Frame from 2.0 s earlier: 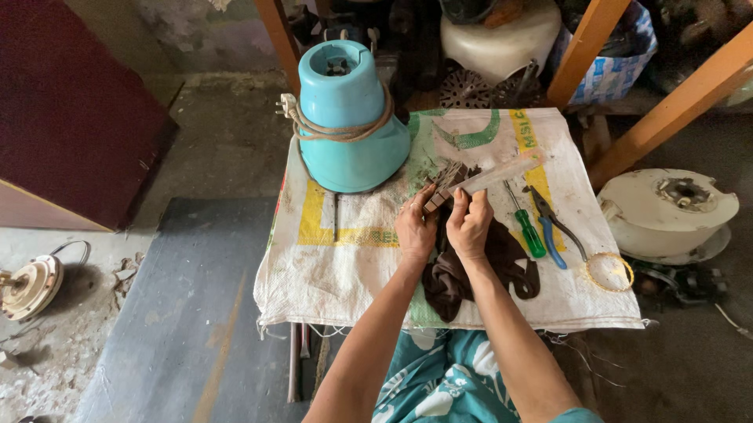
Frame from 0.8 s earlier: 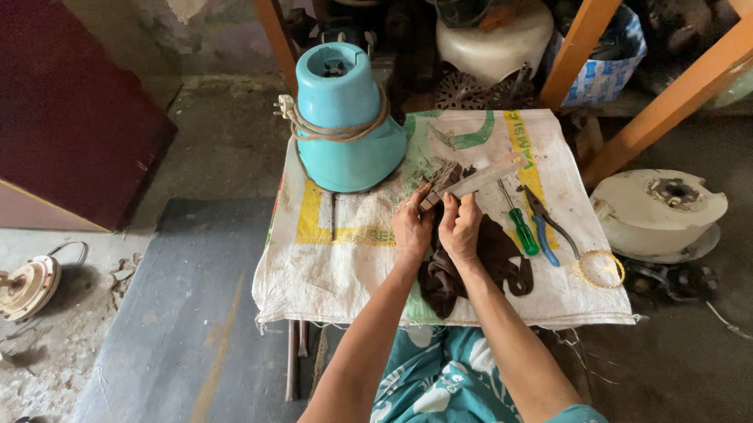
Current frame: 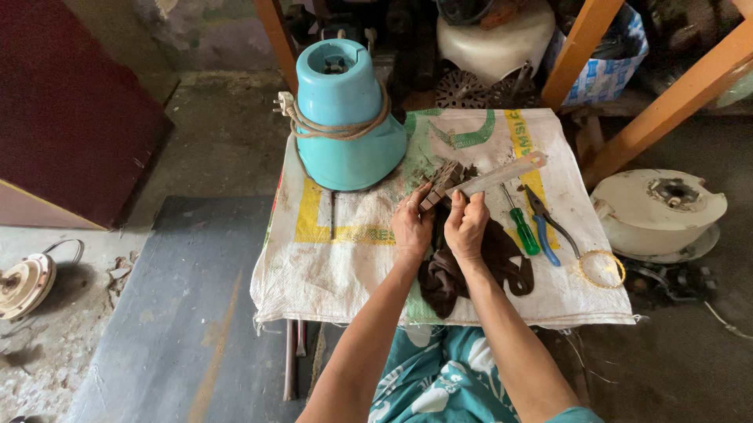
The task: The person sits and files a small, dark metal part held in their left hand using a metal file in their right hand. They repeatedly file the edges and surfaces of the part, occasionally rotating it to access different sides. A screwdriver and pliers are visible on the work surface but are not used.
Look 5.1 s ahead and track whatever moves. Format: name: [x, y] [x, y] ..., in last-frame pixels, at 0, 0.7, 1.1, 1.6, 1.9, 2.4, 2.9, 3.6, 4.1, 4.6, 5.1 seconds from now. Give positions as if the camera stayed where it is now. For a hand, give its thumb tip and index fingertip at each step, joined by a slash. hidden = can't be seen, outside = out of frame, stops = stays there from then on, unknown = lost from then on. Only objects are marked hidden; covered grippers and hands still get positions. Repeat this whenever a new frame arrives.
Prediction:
flat steel file blade: [497, 176] [498, 176] [490, 180] [494, 177] [492, 178] [483, 177] [492, 172] [481, 181] [471, 183] [482, 183] [474, 184]
right hand: [456, 191]/[463, 201] [459, 190]/[463, 195] [453, 195]/[458, 198] [454, 192]/[461, 202] [453, 191]/[459, 193] [450, 195]/[456, 188] [455, 186]/[461, 192] [445, 197]/[451, 194] [440, 198]/[445, 198] [447, 197]/[453, 194] [442, 200]/[445, 198]

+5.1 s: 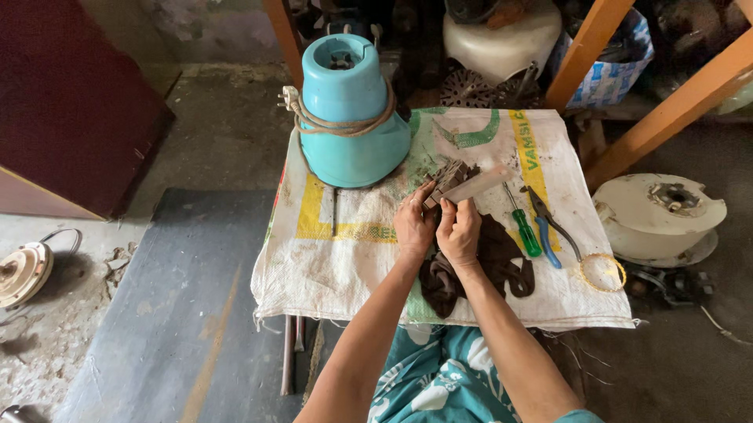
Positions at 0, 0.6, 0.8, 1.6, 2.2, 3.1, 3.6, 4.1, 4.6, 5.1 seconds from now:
flat steel file blade: [478, 183] [488, 185] [476, 185] [477, 183] [490, 185] [487, 180] [494, 186] [481, 184] [488, 184] [477, 184]

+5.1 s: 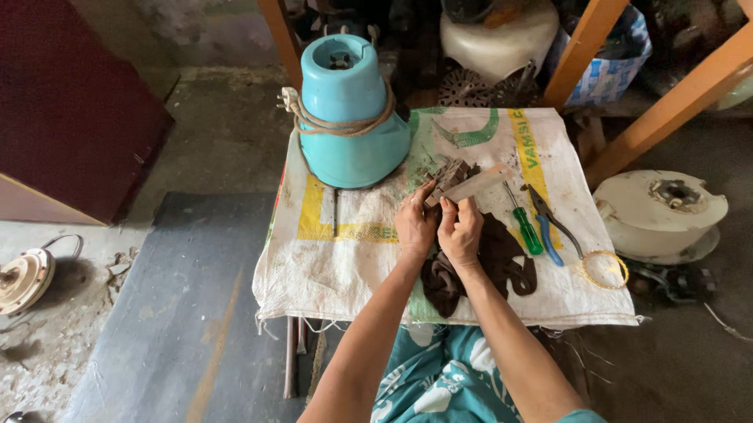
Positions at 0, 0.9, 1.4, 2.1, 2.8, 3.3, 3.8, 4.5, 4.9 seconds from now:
flat steel file blade: [475, 183] [537, 180] [525, 185] [480, 172] [491, 175] [475, 177] [490, 175] [471, 177] [479, 176]
left hand: [433, 206]/[433, 181] [439, 211]/[436, 180] [448, 189]/[441, 168] [445, 193]/[436, 168] [442, 197]/[434, 168] [446, 194]/[436, 168] [443, 199]/[435, 169] [444, 199]/[435, 170] [448, 196]/[434, 170]
right hand: [445, 198]/[449, 198] [490, 183]/[491, 185] [483, 190]/[483, 190] [448, 185]/[451, 182] [451, 188]/[455, 186] [445, 192]/[450, 193] [451, 188]/[455, 187] [442, 194]/[448, 193] [447, 190]/[452, 192]

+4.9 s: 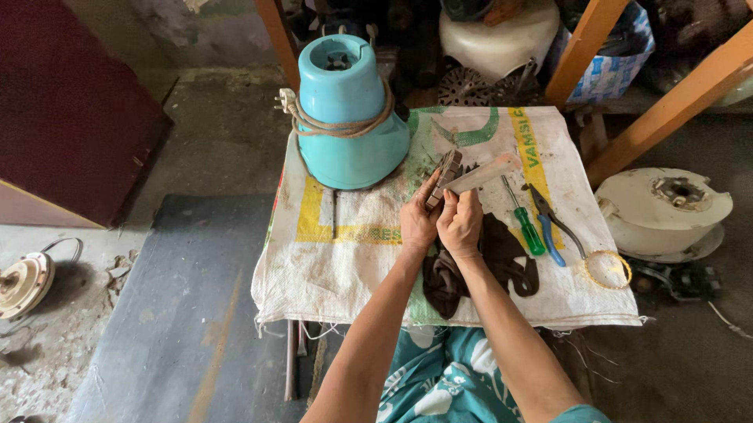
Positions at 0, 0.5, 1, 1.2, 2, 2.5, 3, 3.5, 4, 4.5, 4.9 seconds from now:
flat steel file blade: [479, 176] [484, 177] [465, 177] [480, 173] [488, 163] [481, 151] [481, 164] [479, 192] [469, 210] stops
green-handled screwdriver: [525, 219] [525, 219] [525, 219] [525, 219] [525, 219] [525, 219] [525, 219] [525, 219] [517, 212] [467, 228] [466, 236]
right hand: [447, 190]/[453, 192] [449, 191]/[453, 188] [442, 195]/[447, 184] [452, 187]/[456, 187] [458, 180]/[461, 178] [453, 177]/[456, 176] [451, 187]/[458, 191] [456, 213]/[470, 226] [507, 232]/[526, 214] [473, 252]/[476, 224] [472, 259]/[475, 235]

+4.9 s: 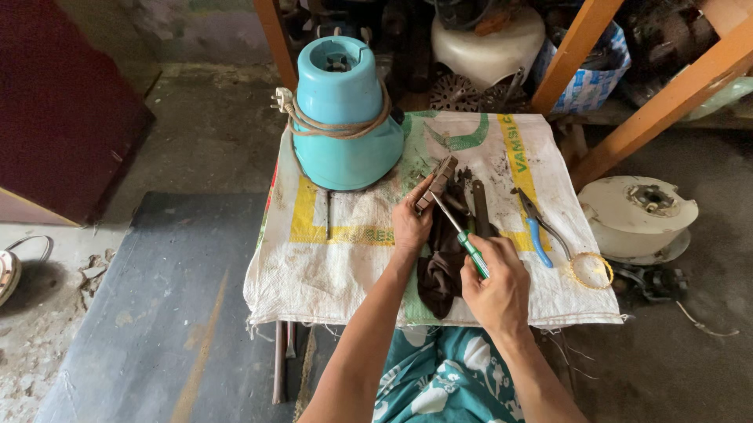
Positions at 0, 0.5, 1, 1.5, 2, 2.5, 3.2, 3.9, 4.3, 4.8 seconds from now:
green-handled screwdriver: [461, 236] [458, 222] [466, 191] [470, 221] [475, 214] [472, 214] [462, 200] [479, 178] [492, 174] [515, 209]
right hand: [469, 258]/[472, 234] [460, 235]/[465, 222] [460, 191]/[472, 185] [465, 231]/[480, 226] [473, 222]/[491, 219] [469, 221]/[486, 218] [454, 202]/[472, 193] [448, 180]/[464, 171] [456, 180]/[471, 171] [481, 203]/[495, 210]

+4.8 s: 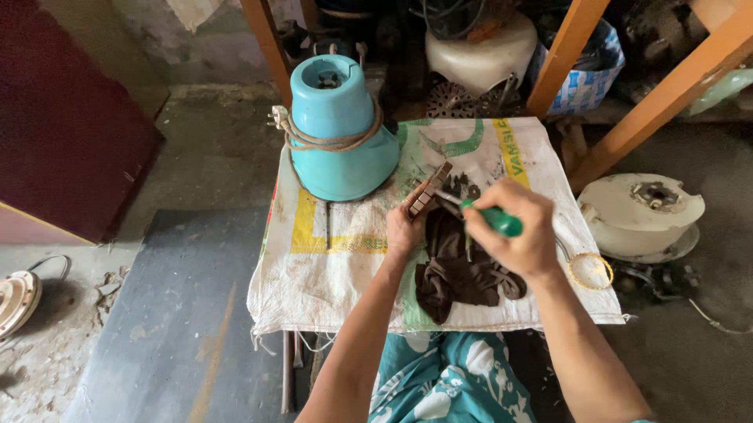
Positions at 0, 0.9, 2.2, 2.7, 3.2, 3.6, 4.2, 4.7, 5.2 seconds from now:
flat steel file blade: [474, 196] [474, 196] [470, 202] [450, 218] [461, 208] [461, 204] [476, 191] [475, 224] [465, 221]
right hand: [469, 207]/[482, 213] [463, 230]/[480, 222] [483, 209]/[485, 210] [464, 220]/[452, 204] [461, 212]/[463, 222] [452, 228]/[462, 231] [480, 224]/[489, 226] [476, 212]/[493, 224] [456, 233]/[470, 233]

